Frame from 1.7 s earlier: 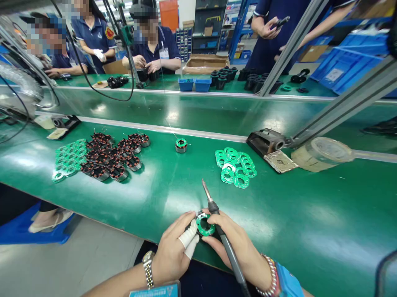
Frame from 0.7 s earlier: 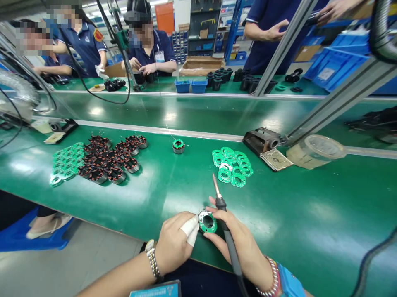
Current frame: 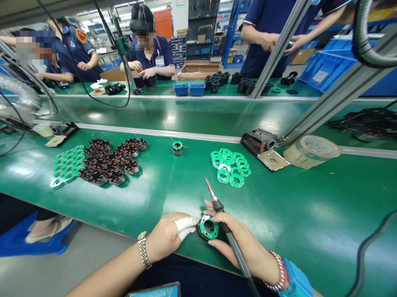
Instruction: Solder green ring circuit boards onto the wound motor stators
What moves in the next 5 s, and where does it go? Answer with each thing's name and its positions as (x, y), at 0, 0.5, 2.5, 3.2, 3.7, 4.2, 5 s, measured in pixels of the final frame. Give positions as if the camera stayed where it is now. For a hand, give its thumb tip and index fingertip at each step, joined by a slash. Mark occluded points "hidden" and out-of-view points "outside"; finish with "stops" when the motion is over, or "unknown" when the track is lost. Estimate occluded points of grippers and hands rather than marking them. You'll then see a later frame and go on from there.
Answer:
soldering iron: (228, 234) (228, 235) hidden (245, 194) (235, 238) (233, 244) (269, 256)
stator with green ring board: (208, 228) (209, 225) (164, 125) stops
wound motor stator: hidden hidden hidden (167, 175) (175, 215) (180, 217) (190, 222)
green ring circuit board: hidden hidden hidden (234, 182) (218, 220) (211, 223) (212, 222)
left hand: (192, 227)/(199, 223) (198, 217)/(200, 219) (168, 138)/(163, 129) (167, 185)/(172, 172) (166, 215)/(168, 197) (183, 229)/(181, 204) (186, 230)/(196, 212)

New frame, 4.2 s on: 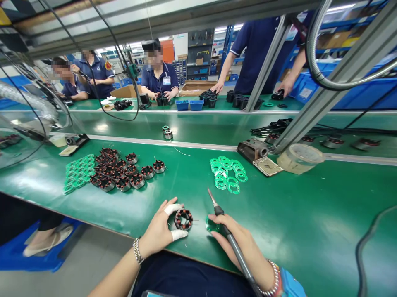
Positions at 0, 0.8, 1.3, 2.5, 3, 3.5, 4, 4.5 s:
soldering iron: (231, 239) (263, 248) (254, 240) (253, 239) (257, 243) (332, 202) (304, 218) (253, 232)
wound motor stator: (183, 219) (192, 223) (194, 222) (195, 221) (195, 222) (196, 223) (195, 219) (203, 223)
green ring circuit board: (212, 224) (213, 223) (213, 223) (213, 223) (213, 223) (213, 223) (213, 223) (227, 225)
left hand: (186, 231)/(183, 207) (188, 231)/(197, 213) (190, 230)/(200, 213) (191, 228)/(201, 212) (191, 228)/(201, 213) (188, 228)/(201, 212) (191, 228)/(198, 210) (205, 237)/(204, 210)
right hand: (217, 228)/(212, 222) (239, 232)/(231, 227) (236, 230)/(229, 229) (234, 230)/(227, 229) (237, 231)/(229, 233) (300, 185)/(295, 179) (276, 194)/(272, 189) (231, 218)/(231, 211)

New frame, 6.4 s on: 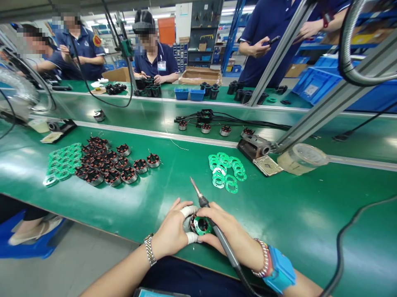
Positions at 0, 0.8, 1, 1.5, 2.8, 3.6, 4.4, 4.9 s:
soldering iron: (216, 229) (216, 230) (227, 233) (213, 238) (216, 238) (228, 243) (250, 256) (250, 262)
wound motor stator: (197, 224) (197, 224) (199, 225) (201, 226) (201, 230) stops
left hand: (201, 236)/(203, 209) (204, 235)/(203, 209) (200, 236)/(198, 207) (187, 215)/(185, 213) (197, 217)/(199, 217) (201, 223)/(196, 223) (199, 223)/(192, 223) (197, 223)/(192, 223)
right hand: (198, 234)/(197, 218) (197, 233)/(197, 217) (203, 236)/(206, 216) (201, 232)/(197, 219) (203, 237)/(199, 223) (211, 231)/(204, 226) (233, 246)/(221, 237) (233, 246)/(218, 242)

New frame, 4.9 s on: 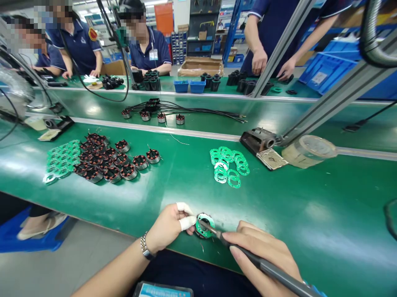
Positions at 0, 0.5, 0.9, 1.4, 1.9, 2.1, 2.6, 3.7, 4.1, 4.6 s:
soldering iron: (256, 261) (233, 239) (230, 237) (226, 242) (217, 240) (215, 242) (252, 251) (224, 233) (224, 244) (220, 237)
left hand: (199, 219)/(193, 219) (201, 218)/(194, 218) (199, 245)/(205, 244) (202, 224)/(194, 228) (200, 221)/(195, 226) (200, 222)/(194, 226) (198, 221)/(193, 225) (194, 228)/(195, 227) (202, 234)/(195, 235) (201, 229)/(191, 228)
right hand: (236, 243)/(221, 240) (214, 230)/(208, 220) (211, 231)/(206, 217) (209, 225)/(201, 222) (206, 224)/(196, 227) (204, 223)/(194, 223) (234, 241)/(222, 231) (212, 230)/(201, 226) (207, 232)/(205, 219) (205, 222)/(199, 224)

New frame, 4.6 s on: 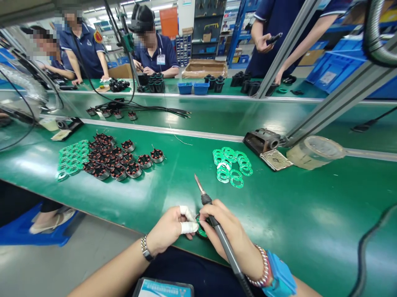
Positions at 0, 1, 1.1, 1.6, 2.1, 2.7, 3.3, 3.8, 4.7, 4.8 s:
soldering iron: (221, 233) (248, 262) (248, 262) (236, 239) (224, 239) (218, 224) (227, 228) (226, 229) (230, 233) (230, 232)
wound motor stator: (202, 226) (204, 226) (204, 226) (204, 227) (202, 226) (202, 221) (207, 221) (207, 219) (207, 224) (207, 224)
green ring circuit board: (203, 225) (205, 225) (205, 225) (205, 225) (204, 225) (204, 219) (209, 220) (208, 218) (209, 223) (209, 222)
left hand: (203, 226)/(193, 225) (197, 222)/(194, 223) (197, 221)/(194, 223) (198, 219)/(193, 223) (193, 221)/(196, 216) (191, 219)/(194, 220) (193, 221)/(199, 209) (194, 218)/(200, 216) (194, 216)/(203, 216) (195, 214)/(203, 216)
right hand: (206, 218)/(200, 221) (233, 248)/(217, 244) (233, 249)/(218, 246) (215, 232)/(213, 220) (206, 232)/(204, 217) (205, 227)/(204, 213) (213, 226)/(208, 209) (210, 224)/(208, 210) (214, 231)/(210, 214) (213, 230)/(210, 214)

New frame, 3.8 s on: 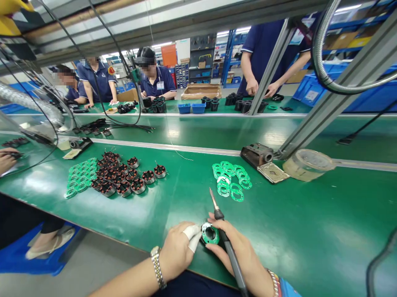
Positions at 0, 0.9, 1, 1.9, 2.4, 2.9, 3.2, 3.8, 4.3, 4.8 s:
soldering iron: (228, 244) (232, 248) (232, 247) (242, 211) (239, 218) (238, 241) (237, 246) (266, 260) (261, 251) (258, 251)
wound motor stator: (210, 235) (210, 240) (210, 240) (194, 179) (189, 161) stops
green ring circuit board: (210, 233) (212, 239) (212, 238) (195, 175) (189, 158) stops
wound motor stator: (160, 171) (160, 171) (160, 171) (160, 171) (170, 178) (192, 223) (195, 232) (192, 234) (194, 231) (194, 230)
green ring circuit board: hidden hidden hidden hidden hidden (223, 226) (215, 230) stops
left hand: (197, 233)/(203, 231) (197, 230)/(205, 231) (197, 229)/(205, 231) (192, 189)/(190, 171) (171, 182)/(173, 181) (191, 243)/(187, 206) (199, 247)/(197, 221) (192, 246)/(198, 222) (192, 242)/(200, 221) (193, 242)/(200, 220)
right hand: (212, 239)/(210, 225) (216, 246)/(212, 228) (216, 246)/(212, 228) (231, 206)/(227, 195) (237, 209)/(224, 204) (226, 233)/(217, 223) (221, 232)/(217, 226) (238, 238)/(232, 236) (240, 240)/(231, 240) (238, 239)/(229, 240)

